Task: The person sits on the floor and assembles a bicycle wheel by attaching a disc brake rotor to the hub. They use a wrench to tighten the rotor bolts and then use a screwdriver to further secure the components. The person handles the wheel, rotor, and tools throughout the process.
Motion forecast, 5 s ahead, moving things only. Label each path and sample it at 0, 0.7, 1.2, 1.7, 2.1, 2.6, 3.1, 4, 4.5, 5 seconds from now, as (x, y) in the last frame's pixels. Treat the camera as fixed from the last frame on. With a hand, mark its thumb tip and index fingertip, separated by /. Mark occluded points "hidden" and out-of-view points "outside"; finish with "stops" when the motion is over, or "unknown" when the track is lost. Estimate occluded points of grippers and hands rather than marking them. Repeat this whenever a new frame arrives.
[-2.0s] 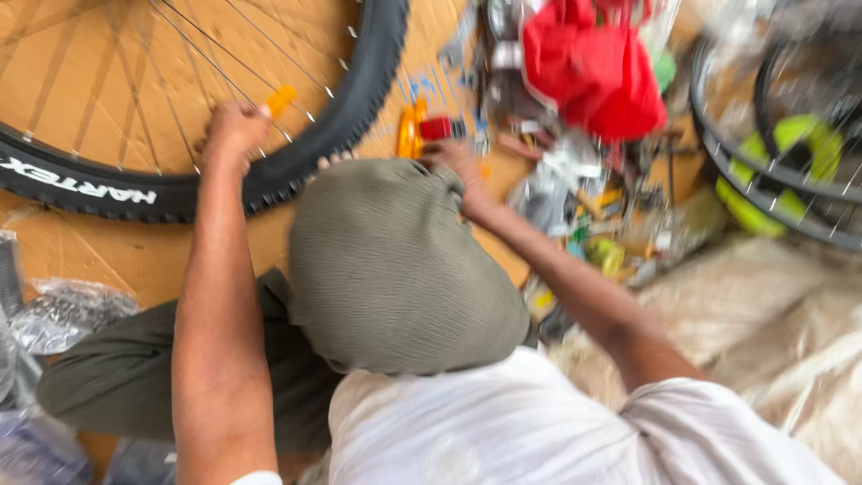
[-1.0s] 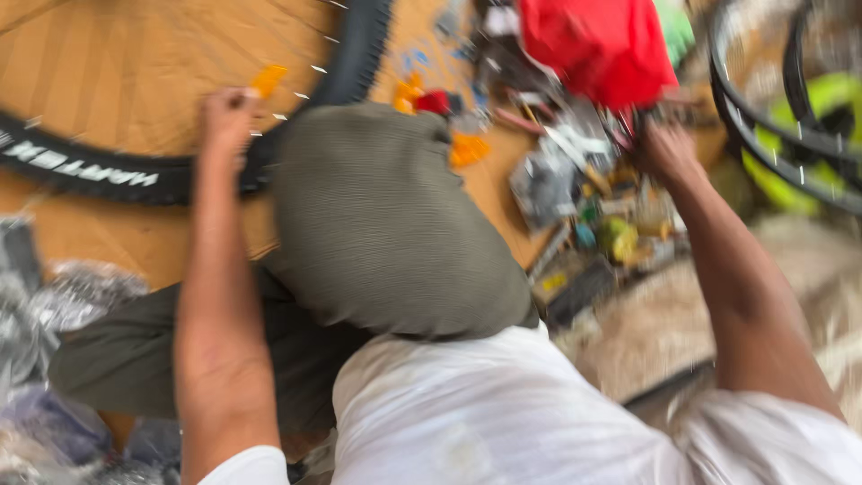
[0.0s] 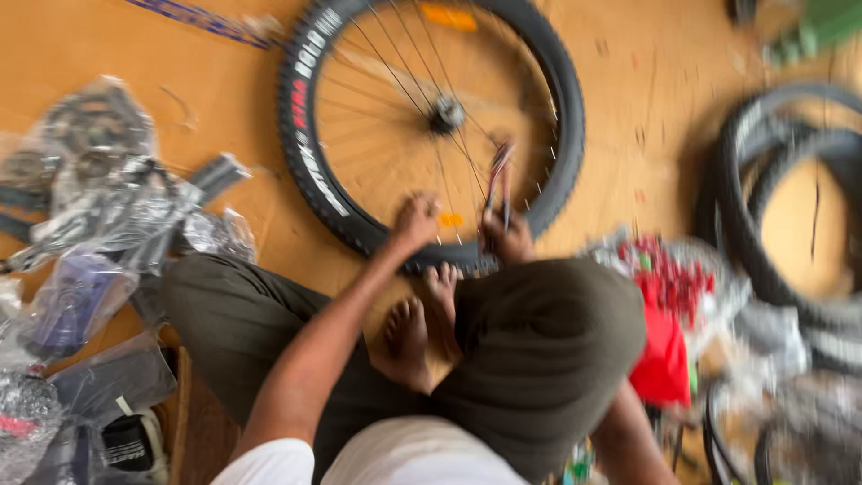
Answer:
red-handled groove-joint pliers: (500, 178) (473, 189) (480, 200) (491, 197) (489, 196) (491, 192) (493, 196) (478, 174) (465, 176) (460, 178)
left hand: (438, 204)/(437, 198) (466, 196)/(471, 196) (463, 199)/(472, 196) (473, 197)/(481, 197) (476, 198)/(484, 199) (473, 196)/(480, 195) (473, 196)/(479, 196) (434, 214)/(419, 196) (442, 215)/(427, 201) (444, 217)/(431, 207)
right hand: (487, 212)/(486, 214) (473, 229)/(458, 233) (491, 238)/(479, 234) (499, 235)/(487, 233) (497, 236)/(486, 233) (502, 231)/(488, 231) (501, 225)/(489, 233) (514, 177)/(508, 157) (492, 163)/(482, 154) (484, 162)/(481, 157)

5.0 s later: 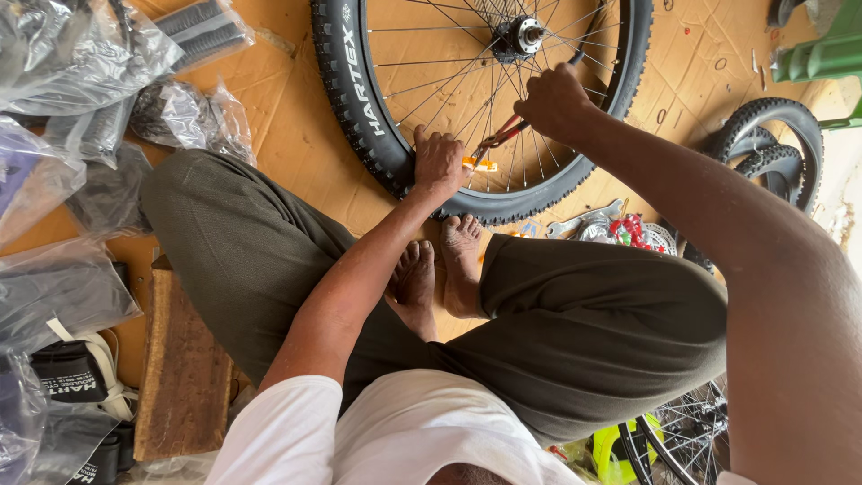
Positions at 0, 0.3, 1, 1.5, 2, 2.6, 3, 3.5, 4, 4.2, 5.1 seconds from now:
red-handled groove-joint pliers: (505, 133) (512, 135) (542, 129) (593, 199) (639, 263) (655, 346) (667, 361) stops
clear plastic parts bag: hidden hidden hidden hidden (641, 340) (641, 340) (652, 339) (620, 332) (662, 331) (653, 323) (651, 329)
wooden-handled knife: hidden hidden hidden hidden (657, 350) (657, 350) (667, 342) (705, 334) stops
left hand: (471, 172)/(458, 157) (473, 173)/(460, 157) (469, 170)/(457, 146) (543, 231)/(557, 161) (516, 167)/(533, 115) (549, 168)/(556, 117) (551, 162)/(559, 118) (552, 157)/(560, 125) (630, 230)/(632, 217) (630, 273)/(637, 253) (613, 309)/(614, 304)
right hand: (537, 121)/(534, 112) (551, 127)/(537, 114) (581, 134)/(584, 119) (587, 208)/(581, 206) (607, 284)/(624, 278) (627, 353)/(655, 354) (625, 339)/(632, 334) (570, 331)/(577, 336) (603, 332)/(607, 329) (597, 334)/(603, 326) (608, 341)/(607, 335)

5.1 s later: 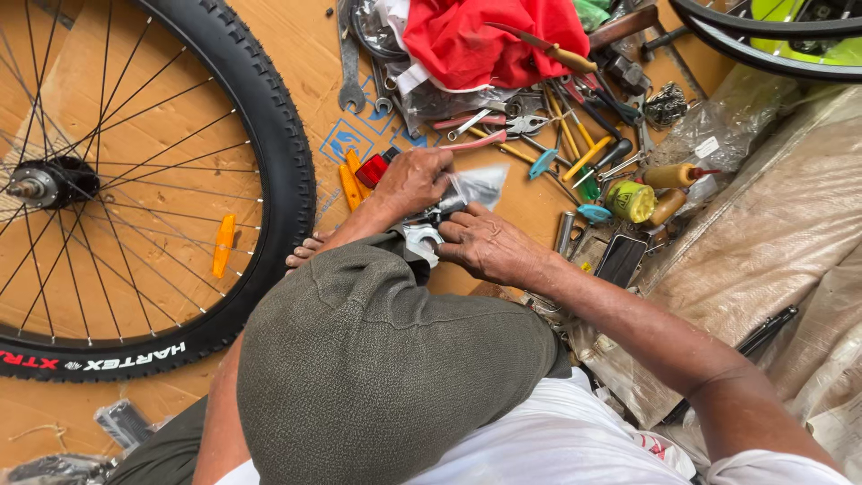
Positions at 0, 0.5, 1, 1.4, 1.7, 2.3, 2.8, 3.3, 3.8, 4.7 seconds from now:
clear plastic parts bag: (451, 205) (446, 185) (483, 169) (466, 189) (457, 193) (451, 206) (453, 215) (451, 210) (445, 213) (449, 218)
silver and black brake caliper: (424, 237) (424, 227) (425, 218) (426, 210) (426, 210) (426, 210) (426, 210) (426, 210) (426, 210) hidden
left hand: (450, 177)/(445, 170) (423, 133)/(414, 131) (484, 197)/(493, 180) (403, 192)/(398, 180) (404, 212)/(395, 198) (413, 229)/(407, 176) (409, 221)/(405, 184) (406, 208)/(405, 188) (408, 202)/(402, 182) (407, 198)/(406, 194)
right hand: (451, 261)/(446, 253) (465, 265)/(463, 259) (464, 206)/(465, 197) (502, 243)/(494, 225) (524, 190)/(522, 187) (500, 186)/(503, 183) (505, 221)/(504, 217) (496, 191)/(505, 184) (491, 189)/(496, 202) (500, 165)/(503, 160)

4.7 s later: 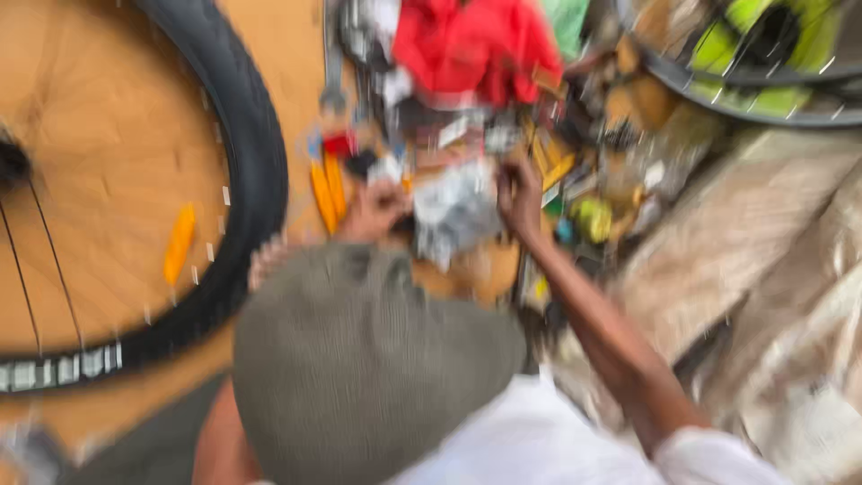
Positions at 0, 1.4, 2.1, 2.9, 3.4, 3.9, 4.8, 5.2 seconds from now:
clear plastic parts bag: (455, 209) (456, 207) (409, 189) hidden hidden hidden hidden hidden
silver and black brake caliper: hidden (442, 208) (402, 227) stops
left hand: (408, 192)/(407, 189) (387, 197)/(385, 196) (336, 192)/(333, 179) (149, 260)/(144, 255) (117, 337)/(115, 332) (110, 327)/(105, 318) (179, 301)/(181, 290) (172, 301)/(176, 291)
right hand: (497, 163)/(501, 159) (505, 191)/(509, 185) (426, 190)/(417, 166) (626, 101)/(625, 84) (421, 189)/(418, 186) (436, 187)/(430, 183) (432, 167)/(435, 168) (420, 191)/(421, 179)

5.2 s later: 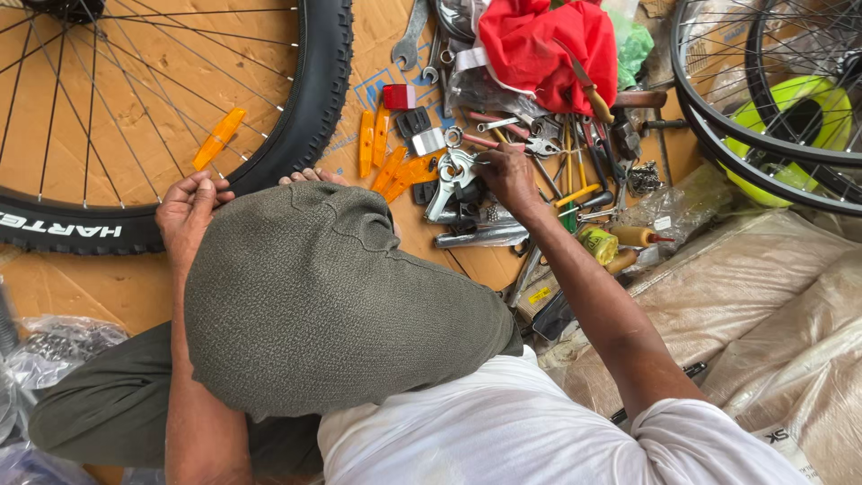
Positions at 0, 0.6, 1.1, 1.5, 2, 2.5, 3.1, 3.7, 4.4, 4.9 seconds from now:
small metal bolts: hidden hidden hidden (445, 129) (398, 126) hidden hidden hidden hidden hidden
left hand: (205, 182)/(210, 174) (202, 182)/(206, 173) (238, 154)/(245, 149) (278, 161)/(282, 160) (389, 137)/(351, 89) (336, 128)/(301, 93) (324, 138)/(307, 114) (324, 148)/(312, 130) (245, 157)/(233, 142) (253, 128)/(241, 112)
right hand: (473, 169)/(478, 159) (452, 168)/(449, 161) (462, 167)/(463, 160) (500, 101)/(445, 94) (478, 75)/(386, 80) (496, 159)/(495, 161) (527, 171)/(529, 165) (528, 176)/(532, 168) outside outside

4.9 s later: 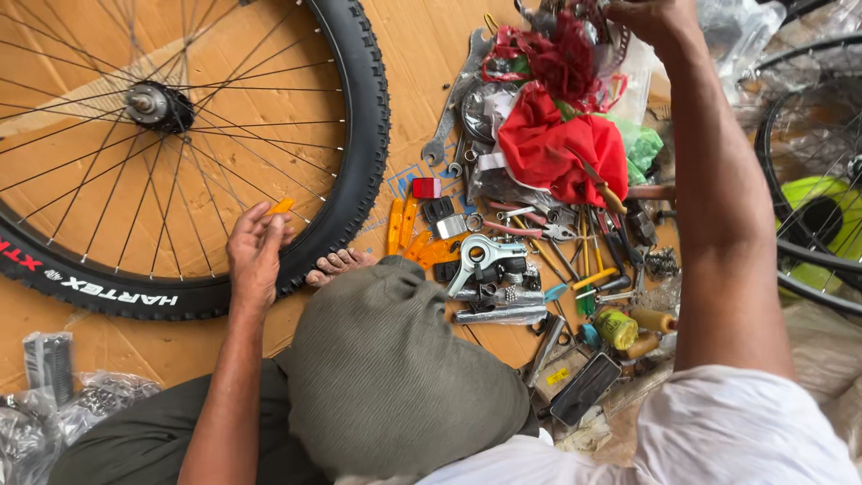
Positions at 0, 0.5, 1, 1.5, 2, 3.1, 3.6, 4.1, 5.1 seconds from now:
silver disc brake rotor: (593, 30) (338, 258) (281, 256) (261, 176) (255, 160) (217, 175) (238, 166) (236, 168) (228, 169)
left hand: (278, 220)/(269, 204) (274, 263)/(310, 251) (257, 286)/(252, 267) (245, 200)/(241, 188) (239, 188)/(237, 178) (268, 233)/(275, 223) (242, 204)/(253, 210) (238, 210)/(253, 213) (270, 201)/(280, 211)
right hand: (611, 9)/(628, 7) (396, 273)/(374, 266) (381, 247)/(385, 239) (344, 302)/(356, 310) (341, 287)/(351, 296) (280, 193)/(271, 182) (340, 191)/(335, 184) (335, 206)/(331, 194) (254, 173)/(250, 167)

